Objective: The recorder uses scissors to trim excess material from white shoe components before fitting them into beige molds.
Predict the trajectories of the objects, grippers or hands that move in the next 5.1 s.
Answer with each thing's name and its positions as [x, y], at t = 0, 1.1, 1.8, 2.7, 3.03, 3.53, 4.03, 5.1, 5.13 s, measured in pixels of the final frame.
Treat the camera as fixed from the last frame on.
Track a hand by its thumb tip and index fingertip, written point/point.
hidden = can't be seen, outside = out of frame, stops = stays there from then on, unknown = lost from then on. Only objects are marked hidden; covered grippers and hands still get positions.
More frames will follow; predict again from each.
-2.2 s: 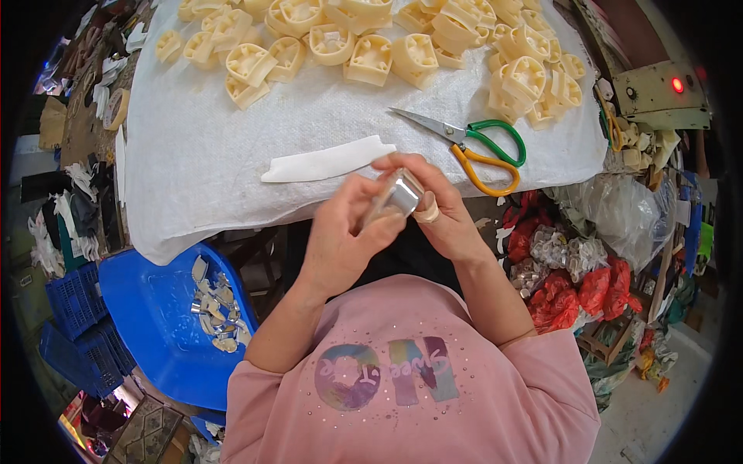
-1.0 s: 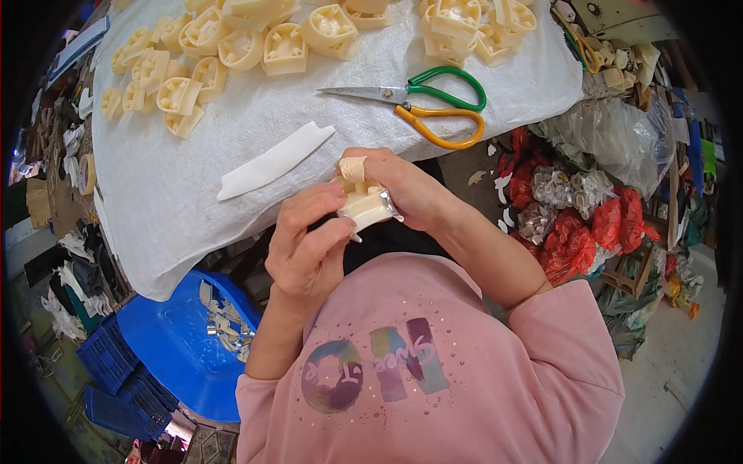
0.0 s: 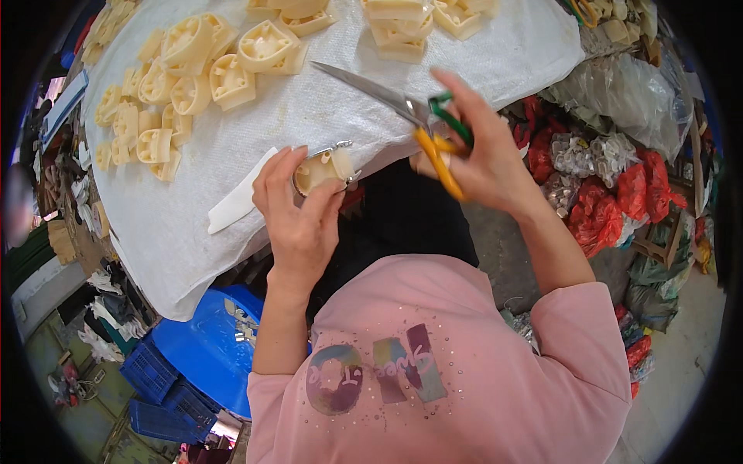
green and yellow scissors: [424, 118] [395, 210] [430, 168] [484, 70] [464, 76] [481, 91] [420, 114] [345, 94] [343, 96]
silver-wrapped beige heel block: [323, 171] [319, 173] [318, 173] [327, 158] [323, 162] [321, 155] [317, 154] [206, 294] [205, 302]
left hand: [330, 191]/[335, 177] [322, 197]/[322, 179] [326, 198]/[317, 183] [332, 189]/[326, 171] [330, 185]/[325, 171] [331, 178]/[323, 164] [330, 178]/[323, 164] [224, 292]/[205, 293] [224, 304]/[208, 306]
right hand: [426, 156]/[429, 86] [402, 236]/[384, 219] [456, 214]/[447, 152] [457, 80]/[449, 25] [389, 101]/[380, 55] [466, 107]/[440, 44] [391, 131]/[378, 80] [355, 129]/[327, 86] [355, 129]/[327, 87]

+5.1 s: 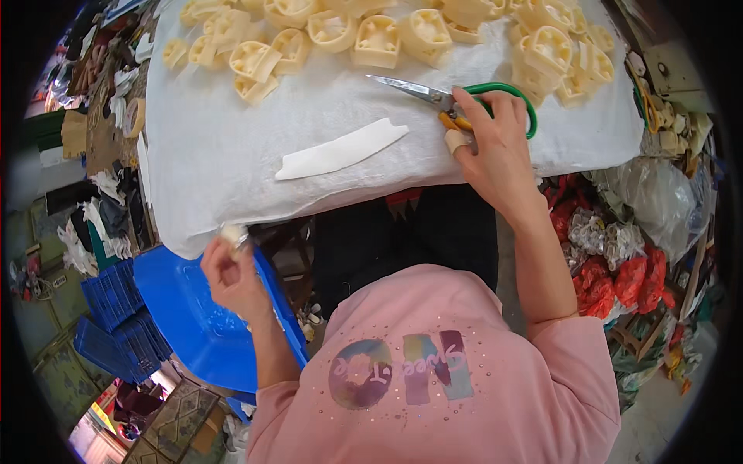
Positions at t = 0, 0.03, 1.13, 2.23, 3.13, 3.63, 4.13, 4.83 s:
white strip with silver face: [342, 151] [342, 151] [315, 157] [326, 146] [323, 133] [299, 179] [287, 204] [304, 205]
beige plastic heel block: [426, 35] [426, 35] [426, 35] [426, 35] [367, 195] [385, 203] [366, 217] [362, 204]
left hand: [254, 242]/[232, 236] [244, 255]/[225, 251] [302, 203]/[298, 196] [310, 155]/[342, 128] [303, 144]/[339, 117] [289, 180]/[324, 141] [289, 204]/[337, 158] [301, 206]/[347, 165]
right hand: [462, 139]/[457, 93] [462, 140]/[457, 94] [359, 153]/[345, 150] [419, 126]/[401, 91] [376, 236]/[368, 182] [393, 212]/[392, 192] [385, 210]/[359, 208] [382, 203]/[357, 189]

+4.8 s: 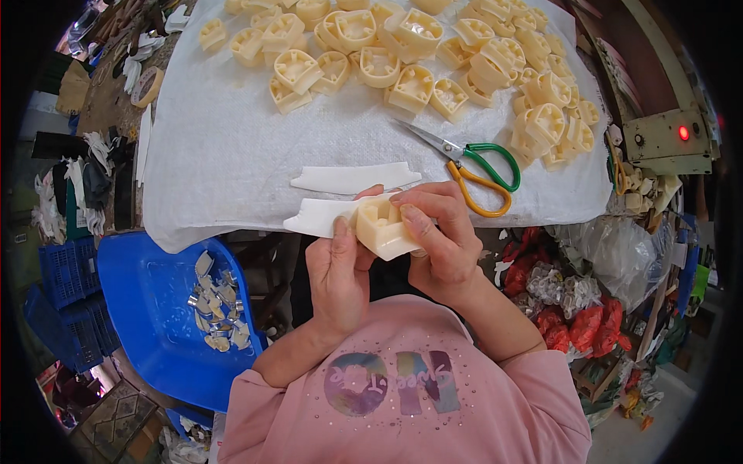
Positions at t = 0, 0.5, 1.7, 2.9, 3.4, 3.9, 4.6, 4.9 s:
white strip with silver face: [344, 216] [357, 210] [383, 221] [394, 227] [387, 230] [389, 233] [391, 246] [391, 245]
beige plastic heel block: [387, 226] [379, 219] [399, 222] [410, 230] [397, 236] [400, 240] [412, 259] [409, 260]
left hand: [334, 217]/[376, 191] [333, 216]/[352, 200] [352, 228]/[371, 202] [375, 246]/[363, 202] [372, 240]/[374, 233] [382, 247]/[381, 239] [398, 244]/[381, 257] [390, 243]/[379, 256]
right hand: [399, 230]/[397, 211] [409, 240]/[388, 215] [416, 238]/[403, 218] [423, 249]/[414, 227] [421, 257]/[405, 233] [421, 255]/[406, 231] [424, 263]/[400, 244] [425, 259]/[399, 246]

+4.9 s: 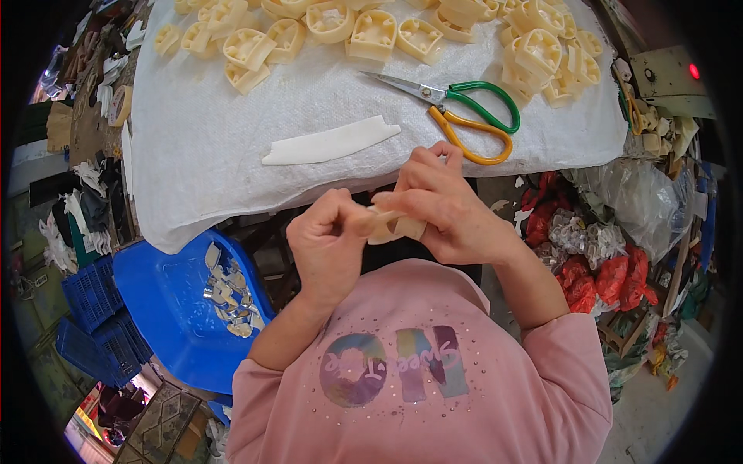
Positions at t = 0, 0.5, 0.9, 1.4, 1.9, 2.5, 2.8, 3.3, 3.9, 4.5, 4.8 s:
white strip with silver face: [373, 210] [368, 198] [375, 164] [396, 188] [385, 181] [405, 189] [395, 187] [396, 177] [417, 187] [369, 199] [379, 214]
beige plastic heel block: [392, 225] [387, 210] [352, 194] [379, 216] [384, 202] [401, 214] [388, 199] [389, 205] [397, 207] [397, 200] [406, 191]
left hand: [367, 208]/[360, 224] [384, 219]/[369, 210] [360, 219]/[355, 213] [379, 242]/[379, 236] [386, 230]/[385, 222] [396, 234]/[390, 234] [386, 216]/[373, 211] [383, 203]/[375, 195] [392, 203]/[384, 189] [393, 220]/[397, 214] [341, 219]/[358, 136]
right hand: [417, 221]/[381, 210] [410, 216]/[378, 203] [398, 236]/[383, 192] [444, 190]/[421, 173] [427, 207]/[401, 183] [407, 225]/[385, 163] [404, 183]/[386, 138] [410, 197]/[399, 181] [412, 190]/[403, 180] [412, 205]/[388, 149] [406, 218]/[415, 117]

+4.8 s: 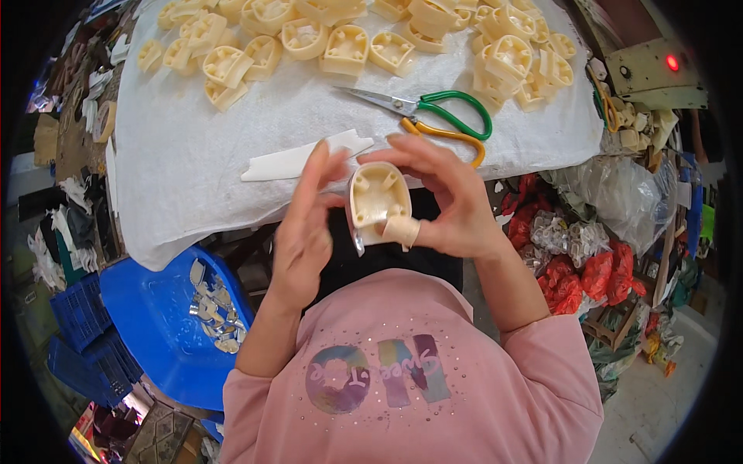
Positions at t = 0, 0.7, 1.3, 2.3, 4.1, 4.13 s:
white strip with silver face: [354, 226] [368, 202] [393, 254] [318, 203] [376, 184] [375, 183]
beige plastic heel block: [380, 203] [354, 229] [373, 240] [346, 221] [369, 219] [369, 219]
left hand: [316, 233]/[332, 151] [336, 203]/[355, 169] [321, 195]/[348, 153] [318, 192]/[336, 180] [385, 228]/[350, 185] [387, 227]/[352, 186]
right hand: [381, 229]/[387, 130] [354, 253]/[348, 183] [361, 201]/[348, 206] [358, 223]/[337, 181] [403, 182]/[375, 187] [401, 184]/[373, 188]

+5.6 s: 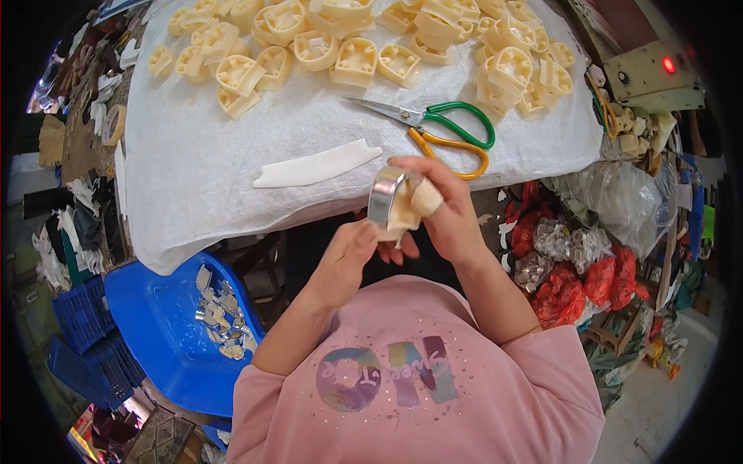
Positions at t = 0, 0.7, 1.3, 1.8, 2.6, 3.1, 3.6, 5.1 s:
green and yellow scissors: [419, 121] [419, 121] [419, 121] [419, 121] [423, 129] [444, 247] [433, 245] [458, 237]
white strip with silver face: [383, 194] [372, 206] [417, 240] [403, 259] [368, 181] [362, 171] hidden [361, 172]
beige plastic heel block: [395, 204] [394, 217] [394, 218] [410, 234] [358, 202] [354, 197] hidden [348, 194]
left hand: [370, 227]/[406, 229] [372, 225]/[376, 224] [392, 243]/[389, 241] [399, 263]/[390, 241] [366, 228]/[344, 166] [361, 220]/[347, 172] unknown
right hand: [409, 190]/[390, 164] [401, 188]/[383, 193] [391, 191]/[378, 199] [399, 198]/[393, 213] [463, 156]/[450, 114] [451, 294]/[432, 245] [434, 285]/[423, 243] [473, 262]/[464, 214]

